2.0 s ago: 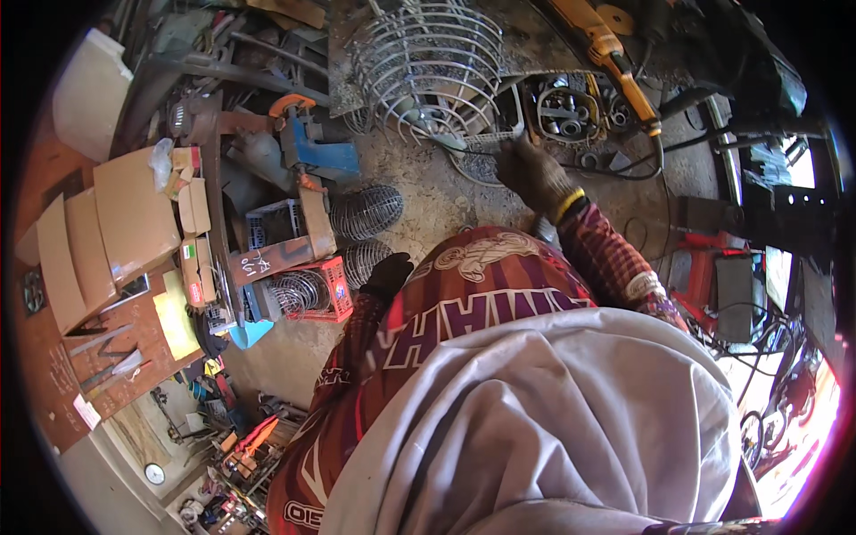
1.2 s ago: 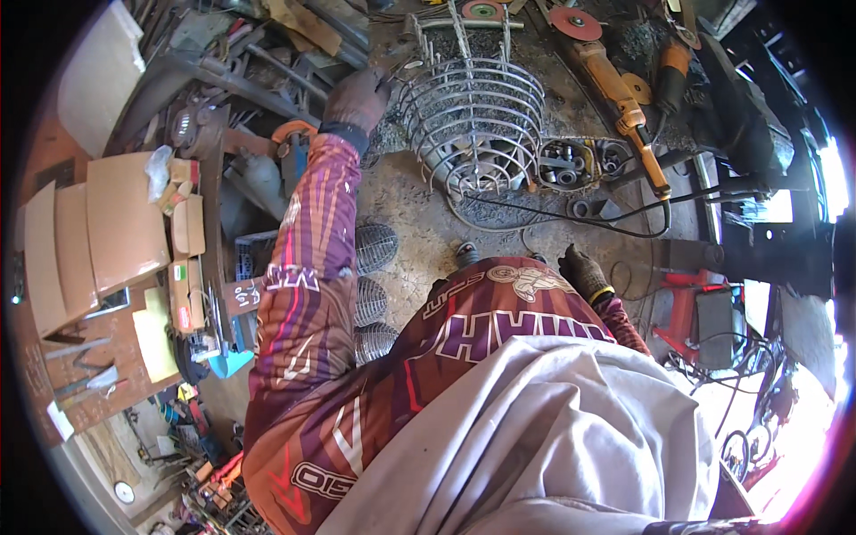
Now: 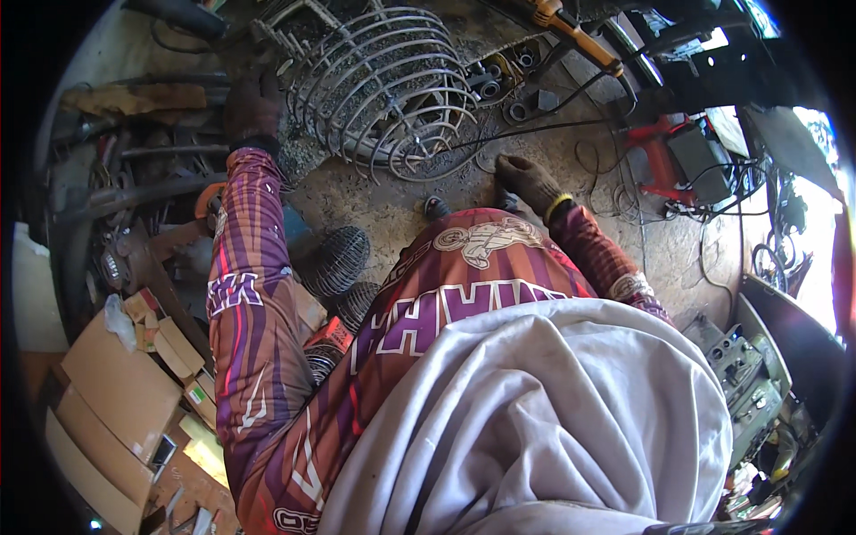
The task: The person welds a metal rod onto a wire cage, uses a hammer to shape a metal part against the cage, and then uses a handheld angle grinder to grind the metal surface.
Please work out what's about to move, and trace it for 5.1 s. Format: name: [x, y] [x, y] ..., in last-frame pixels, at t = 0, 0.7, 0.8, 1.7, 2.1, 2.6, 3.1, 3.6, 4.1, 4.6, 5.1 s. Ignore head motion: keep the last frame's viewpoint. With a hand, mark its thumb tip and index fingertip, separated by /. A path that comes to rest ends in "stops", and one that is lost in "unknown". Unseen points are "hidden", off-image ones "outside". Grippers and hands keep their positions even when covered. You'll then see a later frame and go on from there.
left hand: [271, 68]/[266, 67] [265, 74]/[257, 76] [260, 74]/[249, 78] [426, 315]/[423, 309] [442, 248]/[439, 249] [446, 289]/[442, 284] [452, 294]/[452, 282] [447, 291]/[449, 286] [449, 279]/[445, 274] [451, 285]/[451, 280] [371, 249]/[367, 246]
right hand: [500, 158]/[496, 165] [480, 165]/[471, 173] [490, 170]/[479, 177] [552, 210]/[548, 203] [578, 200]/[575, 189] [570, 199]/[570, 200] [569, 195]/[570, 202] [572, 215]/[571, 216] [569, 202]/[569, 209] [572, 204]/[573, 209] [570, 206]/[574, 215]

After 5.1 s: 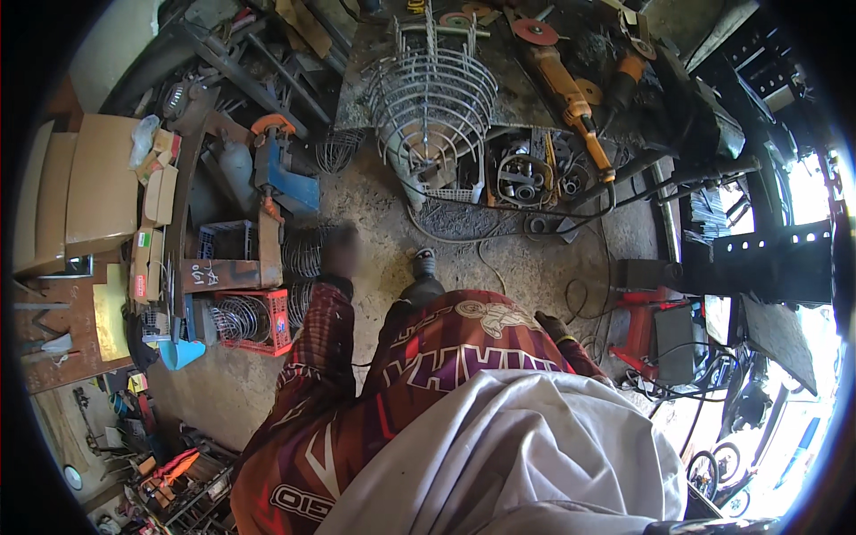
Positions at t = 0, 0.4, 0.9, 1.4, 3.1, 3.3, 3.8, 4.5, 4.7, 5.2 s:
short metal rod: hidden hidden hidden hidden [447, 135] [439, 127] [446, 120] [441, 121] [449, 121] [447, 114]
left hand: [353, 229]/[352, 228] [337, 82]/[337, 75] [347, 84]/[353, 80] [312, 139]/[318, 132] [426, 181]/[429, 159] [416, 182]/[419, 158] [436, 167]/[433, 140] [434, 163]/[431, 142] [435, 160]/[432, 139] [436, 157]/[435, 134]
right hand: [534, 310]/[534, 321] [526, 290]/[524, 300] [540, 108]/[545, 102] [542, 106]/[549, 102] [531, 218]/[524, 209] [522, 219]/[518, 210] [500, 219]/[498, 217] [690, 199]/[696, 203] [673, 174]/[681, 192] [695, 161]/[704, 170]

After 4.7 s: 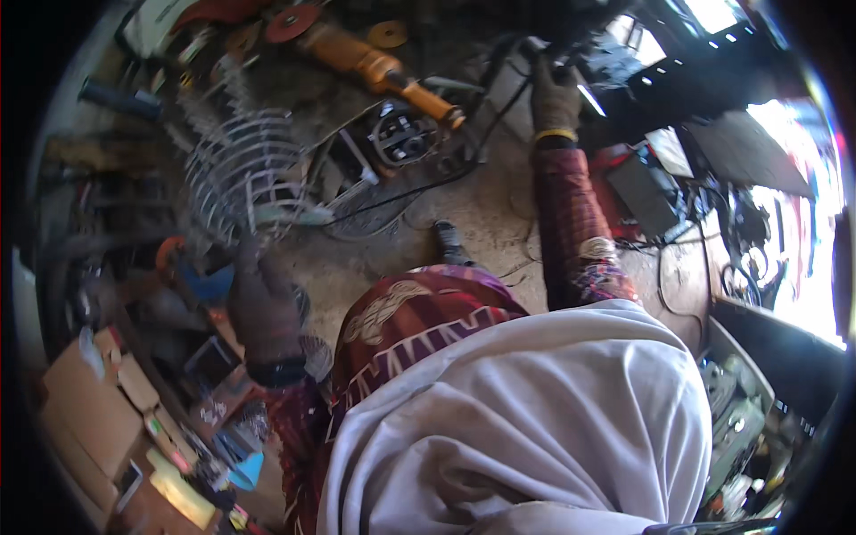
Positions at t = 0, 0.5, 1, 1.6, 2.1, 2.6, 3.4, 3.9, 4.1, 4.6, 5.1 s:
welding electrode holder: [562, 47] [590, 24] [588, 45] [393, 161] [386, 173] [371, 175] [357, 186] [356, 185] [353, 184] [361, 184] [359, 189]
left hand: [264, 257]/[251, 235] [264, 253]/[248, 234] [269, 256]/[252, 235] [279, 251]/[262, 234] [284, 252]/[262, 227] [273, 257]/[253, 237] [272, 260]/[255, 242] [294, 278]/[278, 261] [284, 280]/[273, 264] [272, 258]/[254, 236] [265, 256]/[251, 237]
right hand: [532, 56]/[554, 65] [549, 29]/[567, 29] [568, 77]/[567, 60] [412, 197]/[417, 148] [392, 212]/[379, 183] [381, 214]/[368, 196] [365, 224]/[356, 200] [378, 216]/[361, 195] [374, 214]/[358, 194] [371, 222]/[362, 191] [369, 231]/[359, 195]

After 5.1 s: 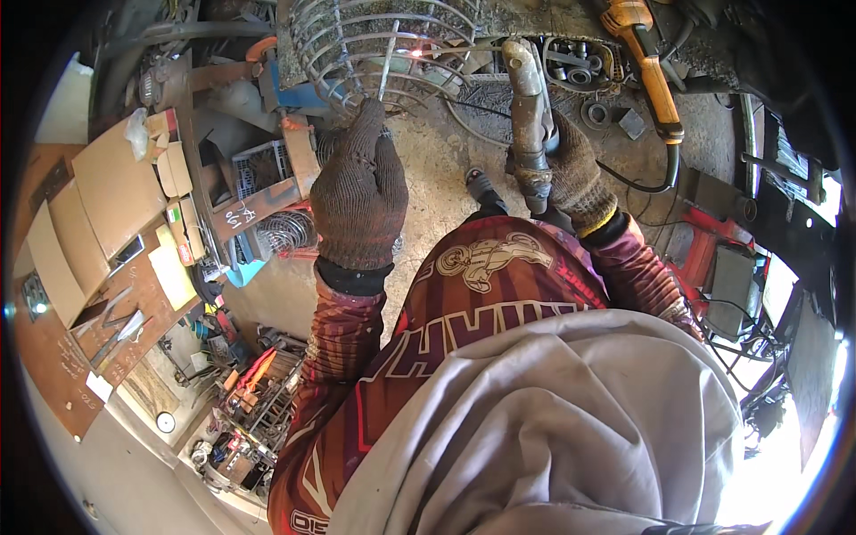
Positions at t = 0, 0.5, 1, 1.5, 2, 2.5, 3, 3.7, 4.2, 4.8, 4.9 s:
welding electrode holder: [530, 118] [526, 114] [531, 115] [526, 117] [520, 115] [527, 115] [523, 117] [535, 114] [523, 118] [524, 119] [503, 121]
left hand: [378, 137]/[371, 104] [384, 146]/[375, 109] [387, 143]/[373, 104] [386, 139]/[374, 107] [384, 149]/[379, 132] [385, 146]/[378, 106] [389, 135]/[380, 107] [395, 140]/[387, 115] [390, 133]/[384, 99] [397, 143]/[387, 127] [391, 154]/[379, 144]
right hand: [509, 163]/[521, 116] [517, 145]/[521, 109] [511, 152]/[523, 108] [507, 161]/[522, 113] [521, 134]/[515, 116] [509, 151]/[520, 115] [511, 160]/[522, 116] [523, 139]/[528, 109] [514, 155]/[527, 118] [515, 139]/[520, 124] [502, 154]/[508, 122]

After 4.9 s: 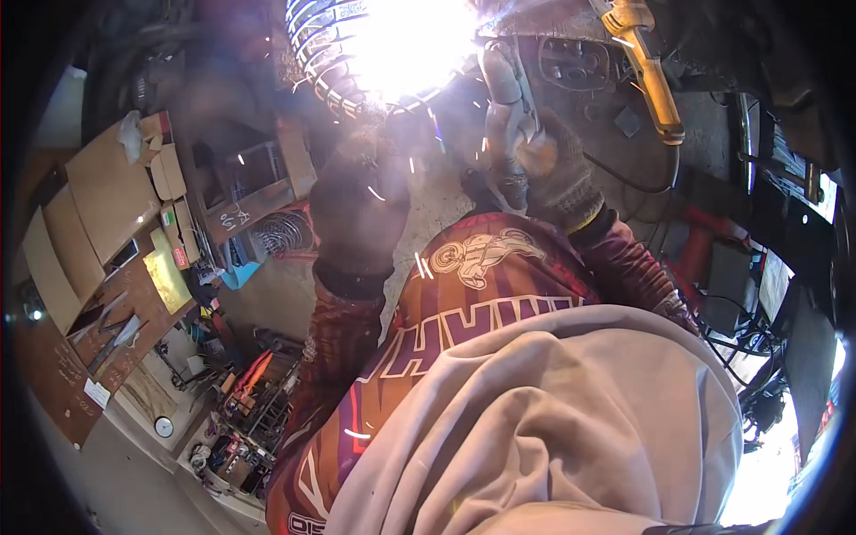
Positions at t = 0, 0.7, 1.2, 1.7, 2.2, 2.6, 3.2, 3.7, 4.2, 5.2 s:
short metal rod: [402, 51] [399, 53] [403, 49] [401, 95] [408, 66] [406, 70] stops
welding electrode holder: [506, 118] [544, 114] [555, 132] [563, 145] [538, 148] [525, 140] [510, 131] [509, 131] [504, 129] [510, 131]
left hand: [391, 146]/[380, 135] [395, 135]/[385, 97] [395, 129]/[383, 90] [384, 173]/[380, 135] [393, 142]/[387, 104] [390, 145]/[385, 108] [390, 145]/[388, 110] [392, 147]/[389, 112] [394, 169]/[390, 151] [396, 149]/[391, 115]
right hand: [502, 151]/[510, 119] [525, 136]/[536, 109] [524, 170]/[548, 130] [536, 179]/[558, 145] [520, 184]/[537, 152] [511, 175]/[523, 147] [500, 162]/[515, 130] [498, 163]/[515, 127] [505, 160]/[504, 143] [492, 164]/[508, 125]

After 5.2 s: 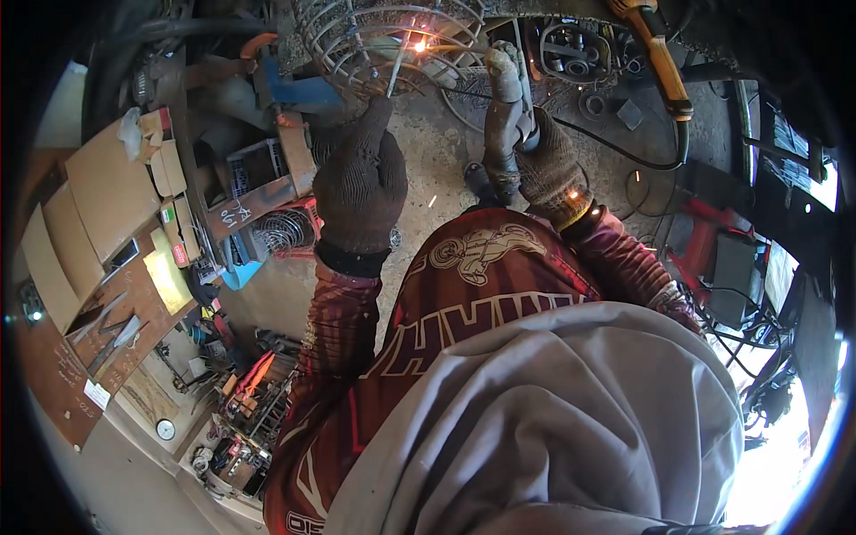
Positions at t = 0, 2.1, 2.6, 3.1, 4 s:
left hand: [391, 137]/[383, 102] [385, 136]/[385, 116] [388, 134]/[388, 106] [370, 146]/[382, 125] [390, 142]/[389, 104]
right hand: [489, 149]/[501, 109] [520, 124]/[510, 98] [494, 139]/[504, 102] [496, 117]/[501, 82] [503, 148]/[519, 116]

